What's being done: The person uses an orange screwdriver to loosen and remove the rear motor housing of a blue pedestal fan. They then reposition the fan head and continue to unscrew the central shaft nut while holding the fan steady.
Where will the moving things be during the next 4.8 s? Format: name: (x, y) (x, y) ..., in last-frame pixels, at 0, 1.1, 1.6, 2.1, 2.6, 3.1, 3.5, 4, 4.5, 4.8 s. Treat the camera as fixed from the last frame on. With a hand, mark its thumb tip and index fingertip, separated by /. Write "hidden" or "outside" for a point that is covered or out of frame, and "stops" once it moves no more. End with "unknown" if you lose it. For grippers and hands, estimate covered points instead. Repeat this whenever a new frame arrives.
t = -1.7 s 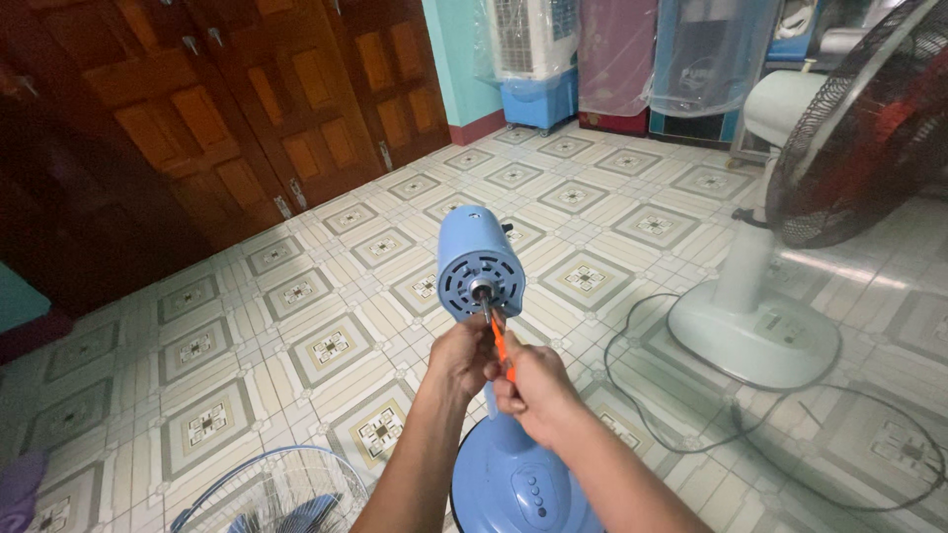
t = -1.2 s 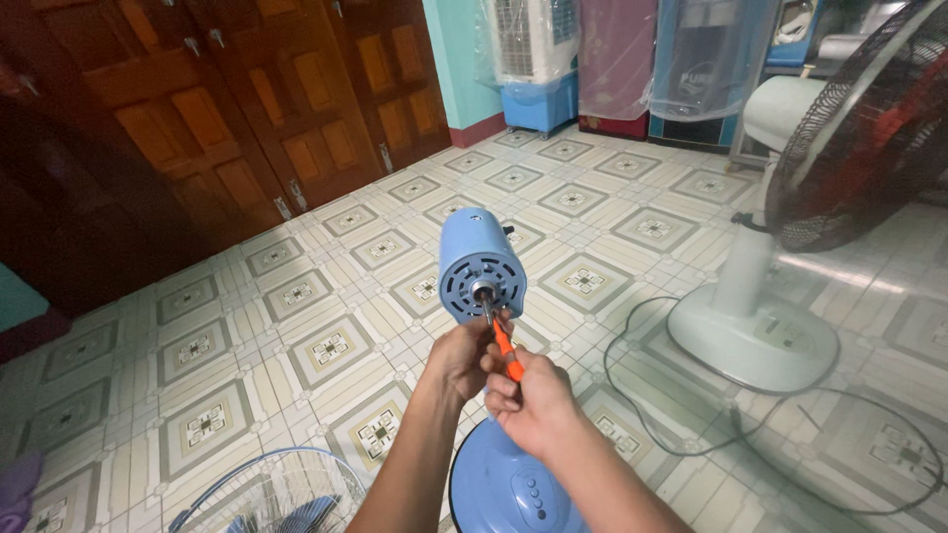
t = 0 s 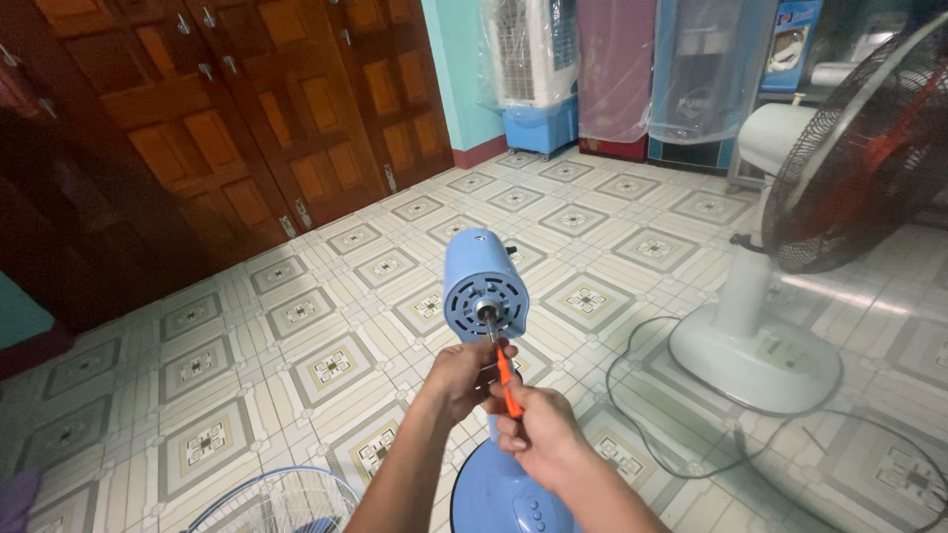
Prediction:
orange screwdriver: (505, 376) (505, 355) (503, 348) (504, 350) (502, 348) (507, 356) (504, 354) (510, 346) (513, 356) (513, 354)
left hand: (496, 341)/(508, 353) (487, 285)/(483, 253) stops
right hand: (514, 375)/(494, 390) (505, 376)/(511, 387) (504, 373)/(518, 371) (505, 378)/(519, 367) (501, 375)/(517, 364) (503, 360)/(518, 360) (506, 358)/(499, 368) (512, 347)/(503, 358) (514, 356)/(508, 366) (514, 367)/(524, 361)

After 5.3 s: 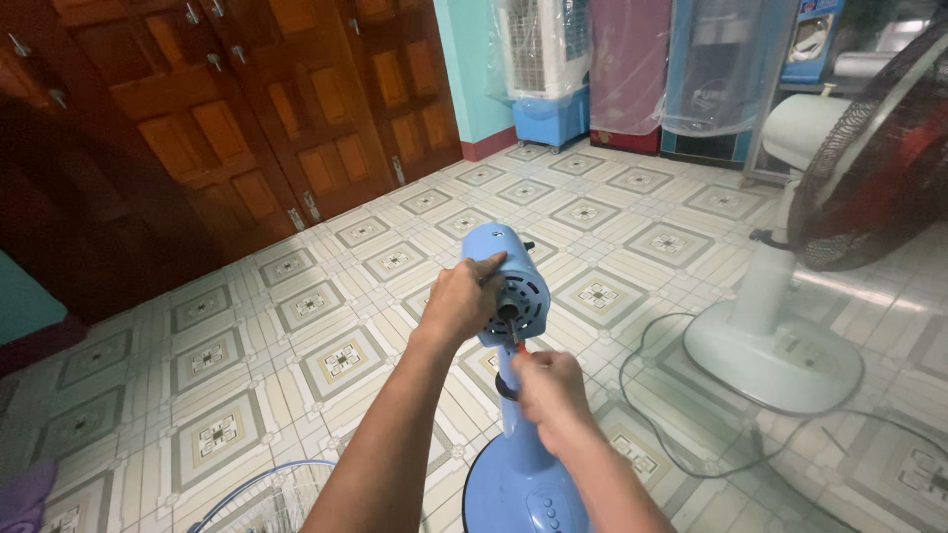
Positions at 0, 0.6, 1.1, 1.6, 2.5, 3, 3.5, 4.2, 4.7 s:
left hand: (499, 281)/(502, 256) (499, 280)/(500, 254) (501, 281)/(504, 253) (502, 279)/(505, 252) (498, 276)/(501, 250) (499, 276)/(502, 249) (504, 278)/(507, 250) (506, 277)/(511, 252) (495, 301)/(477, 261)
right hand: (526, 357)/(525, 360) (522, 362)/(524, 360) (516, 359)/(529, 350) (530, 350)/(520, 357) (529, 359)/(525, 365) (532, 347)/(528, 353) (534, 351)/(530, 354) (532, 350)/(524, 357) (523, 365)/(510, 375)

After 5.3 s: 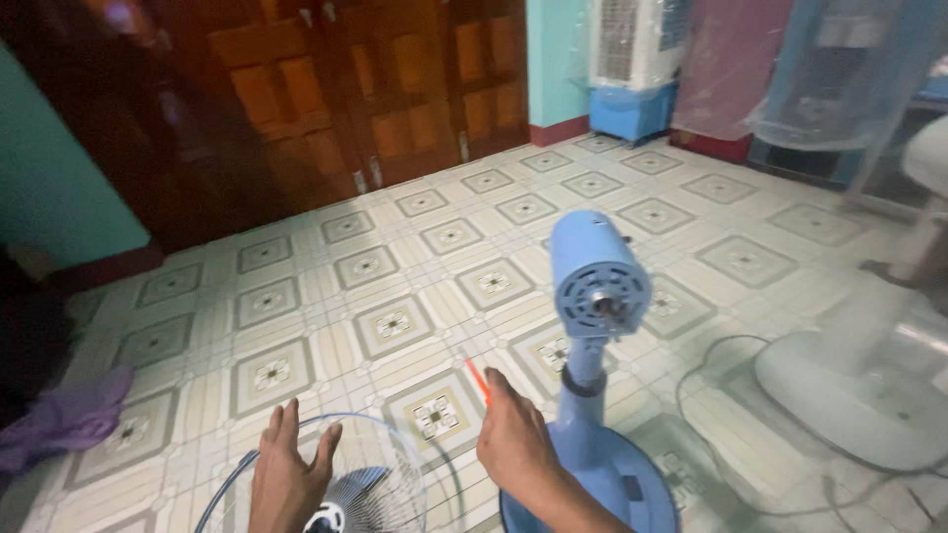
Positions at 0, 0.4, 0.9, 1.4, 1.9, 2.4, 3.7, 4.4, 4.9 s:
orange screwdriver: (480, 381) (390, 410) (360, 430) (368, 452) (411, 463) (408, 453) (562, 323) (777, 239) (608, 211)
blue-rimmed wire fan guard: (323, 506) (323, 506) (323, 506) (323, 506) (321, 528) (327, 528) (434, 431) (611, 406) (644, 366)
black plastic lock nut: (321, 527) (321, 527) (321, 527) (321, 527) (312, 521) hidden (414, 430) (555, 433) (597, 382)
left hand: (337, 429)/(290, 400) (277, 428)/(231, 407) (267, 453)/(226, 438) (287, 506)/(251, 498) outside/(304, 506) outside (447, 442)/(401, 397) (583, 451)/(556, 390) (624, 414)/(620, 364)
right hand: (493, 414)/(495, 376) (412, 426)/(408, 395) (380, 441)/(373, 416) (383, 460)/(374, 443) (417, 476)/(423, 463) (412, 472)/(414, 462) (581, 346)/(576, 324) (813, 264)/(779, 233) (684, 191)/(644, 181)

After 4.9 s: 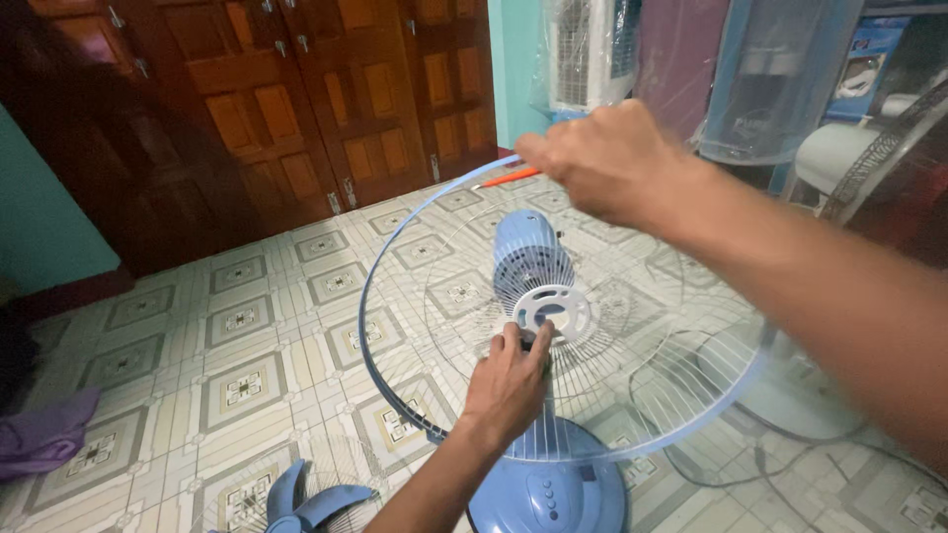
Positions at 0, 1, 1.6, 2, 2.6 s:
orange screwdriver: (511, 176) (637, 207) (644, 186) (636, 179) (596, 146)
blue-rimmed wire fan guard: (552, 314) (533, 300) (529, 272) stops
black plastic lock nut: (524, 341) (531, 313) (527, 294) (527, 321) (528, 322)
left hand: (547, 368)/(544, 323) (553, 325)/(518, 312) (551, 302)/(517, 287) (545, 314)/(506, 293) (544, 321)/(498, 285)
right hand: (569, 156)/(540, 150) (638, 211)/(638, 174) (662, 192)/(660, 179) (657, 185)/(658, 176) (629, 150)/(621, 142)

